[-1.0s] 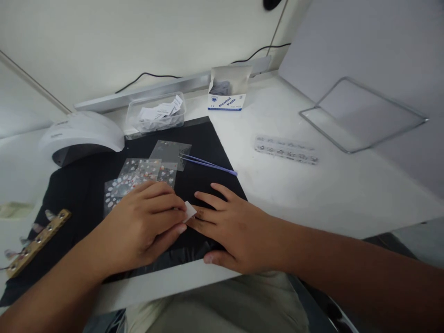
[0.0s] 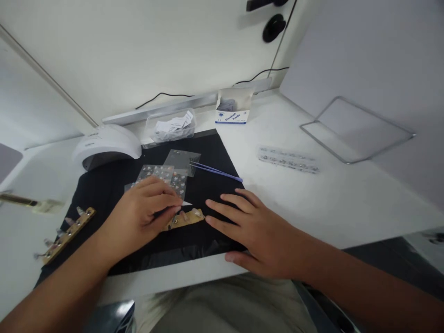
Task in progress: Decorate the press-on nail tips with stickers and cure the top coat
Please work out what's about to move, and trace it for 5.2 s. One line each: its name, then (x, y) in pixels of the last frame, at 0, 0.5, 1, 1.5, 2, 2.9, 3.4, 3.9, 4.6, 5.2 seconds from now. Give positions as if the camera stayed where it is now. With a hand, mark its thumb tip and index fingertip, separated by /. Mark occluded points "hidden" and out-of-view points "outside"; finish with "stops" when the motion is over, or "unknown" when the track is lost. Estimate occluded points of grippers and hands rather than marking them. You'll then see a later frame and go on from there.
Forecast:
small white alcohol wipe: (186, 203) (189, 218) (187, 216) (191, 219) (183, 212) (174, 217) (177, 214) (173, 210) (176, 212) (156, 208)
wooden stand with nail tips: (183, 219) (196, 213) (196, 212) (197, 213) (195, 212) (189, 216) (189, 215) (185, 216) (186, 216) (171, 221)
left hand: (177, 205)/(184, 207) (181, 223)/(188, 224) (180, 221)/(186, 222) (183, 224)/(189, 225) (179, 217)/(180, 220) (169, 224)/(170, 228) (172, 216)/(174, 220) (170, 207)/(172, 213) (171, 210)/(172, 214) (150, 208)/(154, 211)
right hand: (221, 257)/(203, 221) (192, 274)/(187, 229) (181, 265)/(183, 222) (180, 266)/(184, 222) (180, 265)/(183, 220) (165, 276)/(170, 226) (164, 268)/(171, 222) stops

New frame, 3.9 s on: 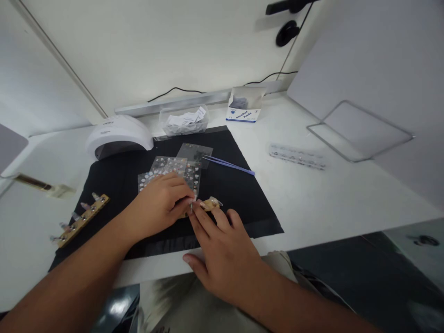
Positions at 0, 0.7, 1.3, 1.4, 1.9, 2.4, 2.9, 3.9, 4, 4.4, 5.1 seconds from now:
small white alcohol wipe: (194, 200) (196, 202) (181, 195) (180, 202) (183, 208) (188, 209) (183, 209) (176, 209) (172, 211) stops
wooden stand with nail tips: (204, 206) (205, 206) (191, 210) (191, 209) (198, 206) (199, 206) (197, 207) (195, 207) stops
left hand: (191, 197)/(192, 202) (192, 199)/(191, 204) (175, 195)/(177, 199) (174, 202)/(176, 205) (175, 214)/(178, 216) (180, 217)/(182, 218) (177, 216)/(181, 217) (167, 217)/(170, 220) (164, 217)/(167, 220) (162, 217)/(166, 221) (161, 211)/(163, 214)
right hand: (185, 252)/(188, 210) (186, 253)/(188, 210) (186, 254)/(188, 211) (187, 256)/(188, 215) (176, 258)/(178, 217) (173, 254)/(177, 217) (173, 255)/(177, 217) (174, 253)/(176, 212) (174, 253)/(176, 211) (174, 254)/(175, 213) (165, 268)/(168, 223)

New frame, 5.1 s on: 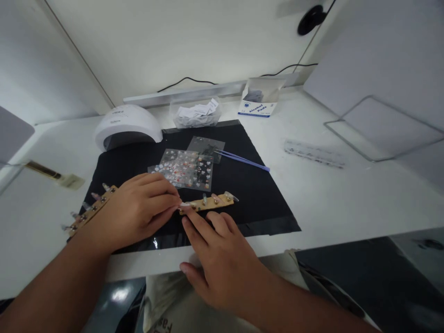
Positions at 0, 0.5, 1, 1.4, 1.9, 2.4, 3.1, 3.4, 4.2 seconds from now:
small white alcohol wipe: (185, 204) (184, 205) (186, 206) (174, 203) (176, 191) (196, 183) (257, 150) stops
left hand: (177, 205)/(179, 209) (179, 214)/(183, 216) (181, 213)/(181, 216) (170, 206)/(170, 211) (169, 192)/(173, 195) (195, 173)/(198, 181) (256, 113)/(249, 110) (182, 125)/(160, 143) (157, 174)/(148, 164)
right hand: (180, 263)/(181, 219) (172, 257)/(176, 214) (171, 256)/(175, 213) (172, 254)/(175, 210) (174, 262)/(176, 214) (287, 268)/(270, 251) (339, 241)/(350, 259) (335, 240)/(369, 265) (275, 144)/(269, 138)

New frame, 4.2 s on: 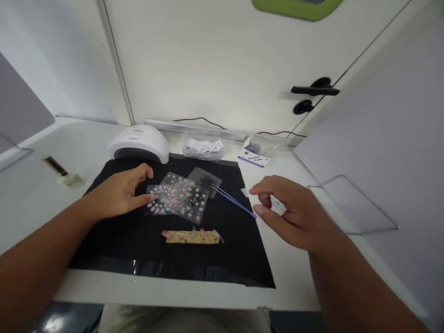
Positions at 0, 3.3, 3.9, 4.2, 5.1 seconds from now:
left hand: (153, 194)/(148, 182) (142, 228)/(157, 222) (157, 236)/(160, 229) (156, 238)/(167, 227) (168, 235)/(165, 237)
right hand: (258, 202)/(254, 197) (243, 144)/(243, 142) (235, 191)/(236, 190) (232, 199)/(235, 198) (235, 204)/(231, 202)

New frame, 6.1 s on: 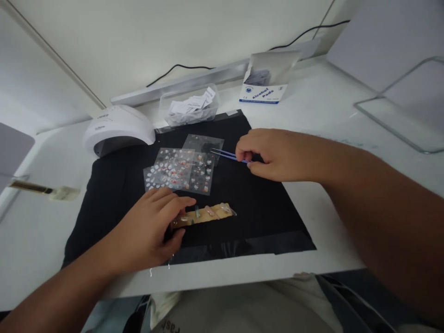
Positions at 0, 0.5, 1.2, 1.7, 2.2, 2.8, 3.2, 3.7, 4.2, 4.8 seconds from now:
wooden stand with nail tips: (203, 215) (208, 215) (210, 216) (211, 218) (218, 218) (220, 217) (225, 216) (226, 216) (231, 216) (236, 216)
blue tweezers: (239, 158) (242, 160) (244, 160) (245, 162) (248, 162) (248, 162) (250, 162) stops
left hand: (179, 225)/(197, 204) (185, 217)/(197, 204) (188, 215)/(192, 196) (191, 228)/(205, 197) (195, 214)/(211, 194) (207, 220)/(217, 191) (211, 212)/(219, 193) (211, 218)/(222, 192) (224, 210)/(230, 191) (223, 212)/(232, 191)
right hand: (252, 165)/(243, 165) (252, 165)/(244, 166) (255, 167)/(243, 168) (256, 168)/(244, 167) (259, 167)/(248, 167) (257, 168)/(244, 167) (260, 169)/(247, 167) stops

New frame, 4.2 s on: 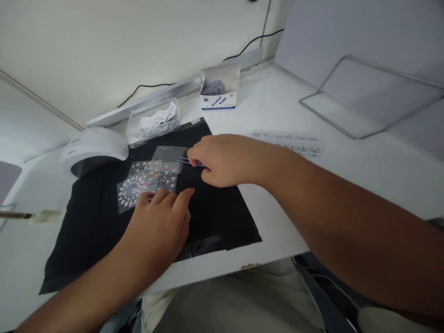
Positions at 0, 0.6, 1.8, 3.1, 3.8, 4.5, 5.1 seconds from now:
wooden stand with nail tips: (183, 215) (186, 214) (152, 224) (147, 227) (150, 217) (157, 203) (157, 203)
blue tweezers: (201, 165) (200, 165) (200, 163) (177, 135) (174, 131) (181, 141) (180, 148)
left hand: (182, 210)/(190, 192) (180, 212)/(189, 192) (131, 245)/(130, 246) (121, 222)/(127, 200) (125, 222)/(130, 211) (143, 222)/(136, 220) (143, 222)/(138, 220)
right hand: (208, 171)/(200, 171) (208, 172)/(198, 171) (207, 168)/(211, 162) (183, 136)/(187, 133) (182, 133)/(183, 125) (177, 132)/(182, 125) (171, 140)/(175, 140)

